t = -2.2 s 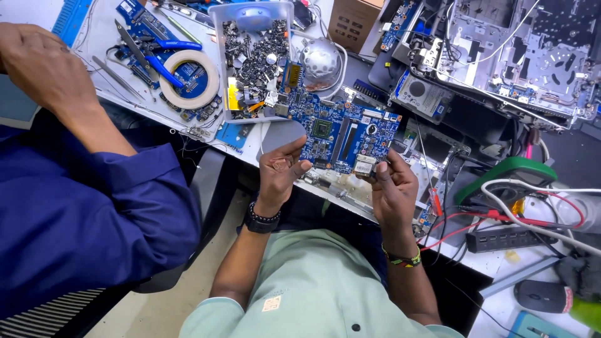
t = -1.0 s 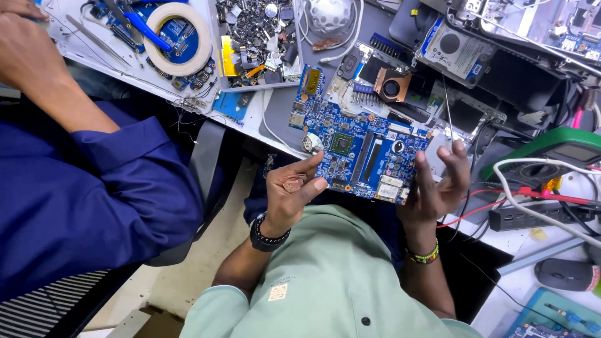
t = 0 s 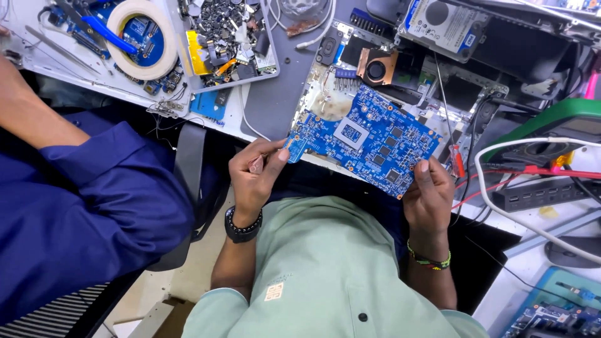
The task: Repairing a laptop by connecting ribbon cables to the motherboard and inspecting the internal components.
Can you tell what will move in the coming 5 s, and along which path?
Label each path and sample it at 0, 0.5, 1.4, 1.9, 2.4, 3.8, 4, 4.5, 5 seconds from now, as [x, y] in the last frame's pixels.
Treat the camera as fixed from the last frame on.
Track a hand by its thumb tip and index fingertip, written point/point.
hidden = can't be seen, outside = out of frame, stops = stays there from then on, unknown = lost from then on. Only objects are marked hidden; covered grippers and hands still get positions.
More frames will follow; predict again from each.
blue laptop motherboard: [372, 141] [375, 137] [367, 142] [362, 151] [353, 162] [318, 182] [303, 205] stops
left hand: [290, 151]/[287, 140] [290, 153]/[289, 143] [285, 157]/[284, 147] [285, 158]/[283, 146] [287, 142]/[288, 128] [317, 156]/[317, 149] [319, 153]/[319, 147] [326, 148]/[317, 136] [320, 140]/[310, 140]
right hand: [422, 157]/[420, 179] [427, 156]/[419, 177] [429, 162]/[408, 160] [413, 175]/[417, 164] [413, 184]/[404, 183] [404, 140]/[403, 129] [351, 111]/[359, 66] outside [99, 290]/outside

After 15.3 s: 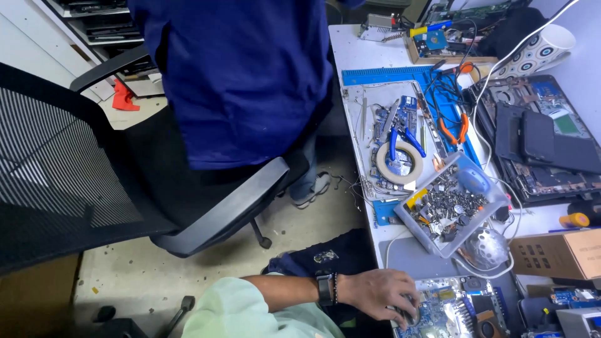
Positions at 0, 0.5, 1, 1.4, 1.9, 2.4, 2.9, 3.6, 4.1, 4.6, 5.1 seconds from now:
blue laptop motherboard: [439, 327] [439, 327] outside outside outside outside outside outside outside outside outside
left hand: [405, 328]/[414, 318] [407, 328]/[415, 316] [409, 333]/[434, 309] outside/[424, 327] [420, 331]/[429, 329] [458, 316]/[465, 303] [467, 316]/[463, 311] [445, 300]/[453, 298] [448, 323]/[455, 318] outside outside

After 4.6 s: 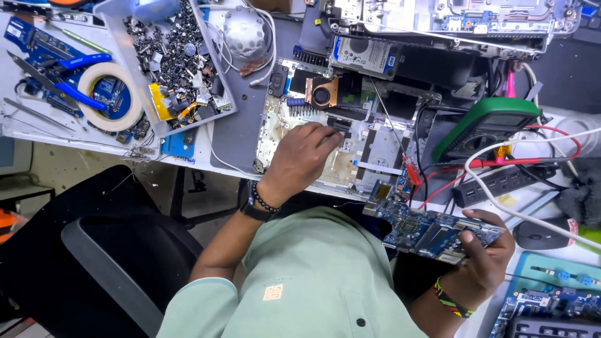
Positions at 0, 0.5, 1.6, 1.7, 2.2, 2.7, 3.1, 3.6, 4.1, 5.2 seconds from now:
blue laptop motherboard: [427, 230] [431, 222] [413, 215] [424, 214] [448, 216] [455, 221] [454, 220] [469, 207] [467, 212] [464, 210]
left hand: [321, 143]/[339, 136] [330, 153]/[342, 145] [323, 130]/[323, 131] [323, 136]/[324, 134] [351, 170]/[351, 156] [351, 129]/[353, 128] [344, 139]/[343, 137] [312, 182]/[307, 179] [350, 189]/[347, 187] [370, 209]/[382, 204]
right hand: [464, 233]/[469, 213] [471, 228]/[476, 207] [452, 218]/[456, 199] [461, 220]/[468, 201] [495, 227]/[495, 207] [495, 230]/[497, 210] [496, 232]/[500, 211] [522, 220]/[510, 201] [518, 222]/[507, 203] [517, 219]/[504, 201]

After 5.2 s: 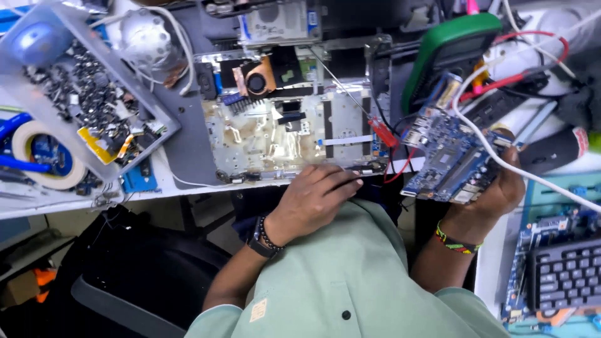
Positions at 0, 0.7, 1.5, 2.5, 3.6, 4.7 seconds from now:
blue laptop motherboard: [453, 158] [356, 165] [262, 155] [268, 147] [259, 154] [259, 154]
left hand: [348, 189]/[358, 181] [204, 183]/[200, 176] [235, 189]/[234, 181] [230, 185]/[225, 183] [255, 185]/[247, 173] [212, 145]/[200, 132]
right hand: [512, 153]/[494, 135] [396, 150]/[398, 125] [288, 139]/[304, 122] [293, 132]/[304, 111] [283, 188]/[283, 131] [280, 187]/[279, 152]

